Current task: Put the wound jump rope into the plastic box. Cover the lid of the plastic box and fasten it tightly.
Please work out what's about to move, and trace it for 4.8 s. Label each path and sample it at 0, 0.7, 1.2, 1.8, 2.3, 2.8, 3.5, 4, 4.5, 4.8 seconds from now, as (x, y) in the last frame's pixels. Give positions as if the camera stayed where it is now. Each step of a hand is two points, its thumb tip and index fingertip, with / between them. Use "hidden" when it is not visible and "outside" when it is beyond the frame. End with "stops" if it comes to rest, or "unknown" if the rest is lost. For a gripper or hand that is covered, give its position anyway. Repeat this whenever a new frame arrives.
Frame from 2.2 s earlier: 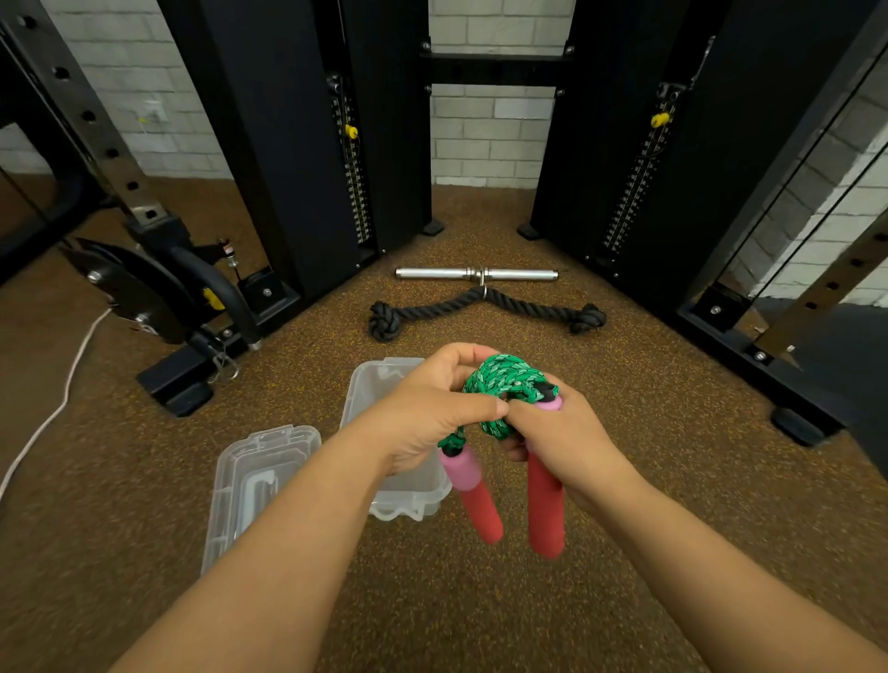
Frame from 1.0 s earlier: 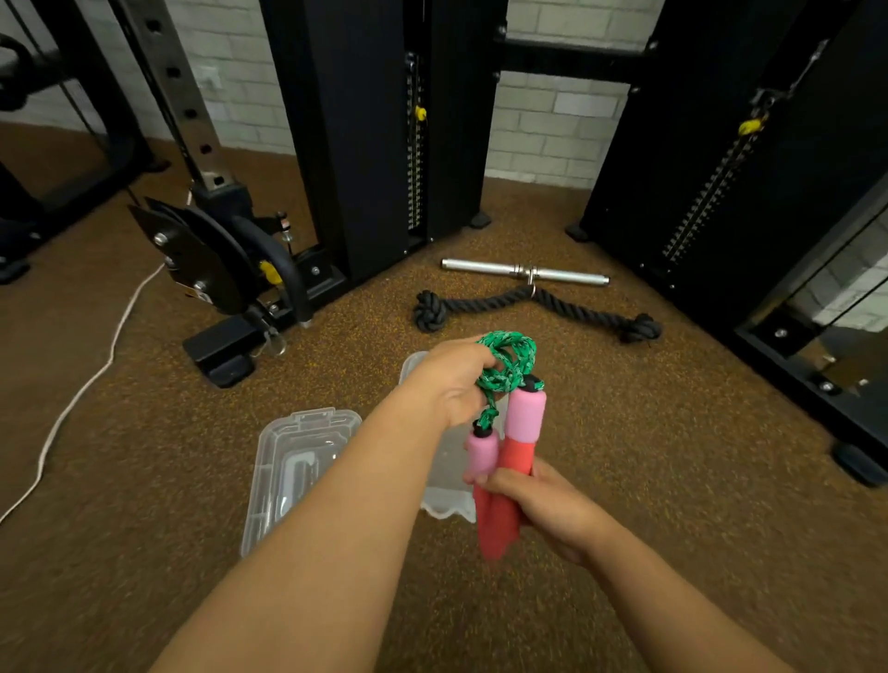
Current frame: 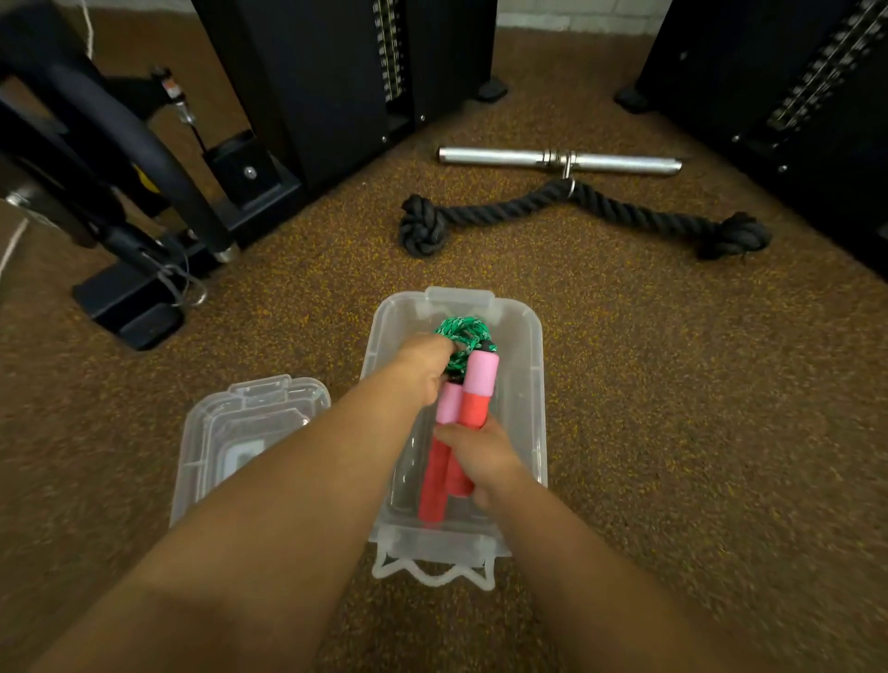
green jump rope with pink and red handles: (461, 405) (441, 421) (447, 424) (455, 424) (448, 423) (472, 424) stops
clear plastic lid with white handle: (243, 451) (243, 451) (243, 451) (243, 451) (243, 451) (243, 451) (253, 495) (222, 496) (181, 455) (206, 406)
left hand: (453, 356)/(462, 345) (432, 383)/(431, 377) (445, 385)/(418, 368) (437, 425)/(425, 427) (435, 420)/(423, 422) (231, 377)/(255, 360) (265, 519)/(254, 467) (293, 466)/(231, 447) (157, 438)/(155, 416) (123, 394)/(150, 372)
right hand: (434, 434)/(442, 420) (434, 441)/(472, 392) (447, 450)/(455, 375) (467, 416)/(477, 417) (450, 436)/(472, 402) (311, 410)/(308, 356) (296, 581)/(295, 525) (243, 558)/(241, 539) (220, 496)/(201, 449) (303, 433)/(356, 366)

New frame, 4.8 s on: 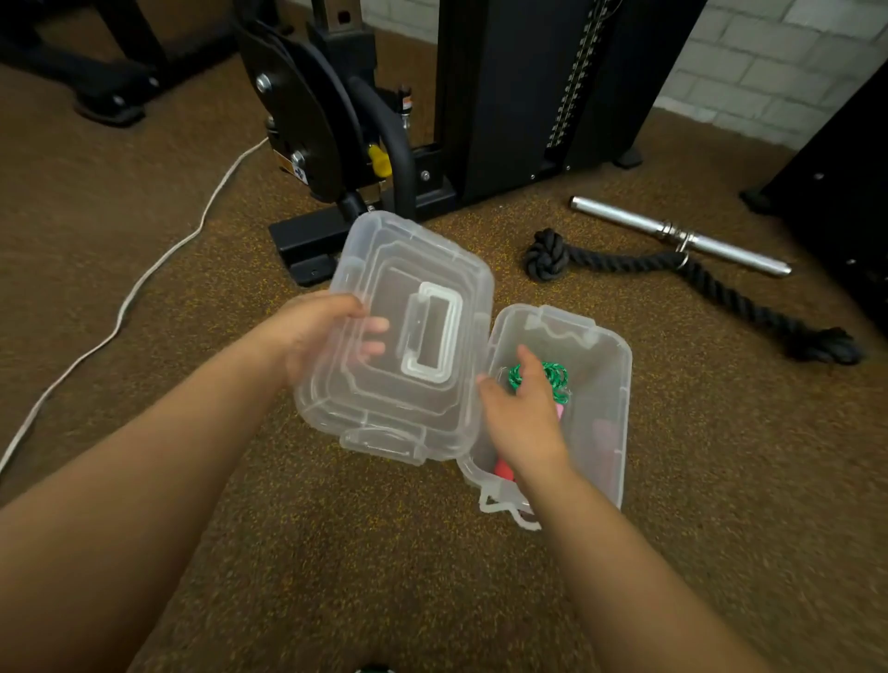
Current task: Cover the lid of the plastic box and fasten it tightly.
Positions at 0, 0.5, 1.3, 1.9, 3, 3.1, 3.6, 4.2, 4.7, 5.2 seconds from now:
clear plastic lid with white handle: (400, 337) (535, 375) (552, 411) (587, 451) (593, 457) (593, 457) (594, 455) (584, 454) (572, 462) (574, 461)
left hand: (370, 309)/(375, 301) (480, 376)/(481, 344) (500, 413)/(481, 414) (520, 436)/(516, 425) (537, 569)/(587, 463) (539, 568)/(586, 464) (565, 580)/(589, 464) (607, 396)/(603, 352) (603, 337)/(567, 343) (631, 358)/(593, 328)
right hand: (481, 373)/(516, 343) (597, 405)/(612, 383) (622, 438)/(614, 441) (663, 489)/(660, 495) (584, 600)/(623, 511) (592, 592)/(622, 508) (601, 584)/(617, 529) (639, 414)/(630, 397) (637, 358)/(632, 366) (626, 366)/(633, 345)

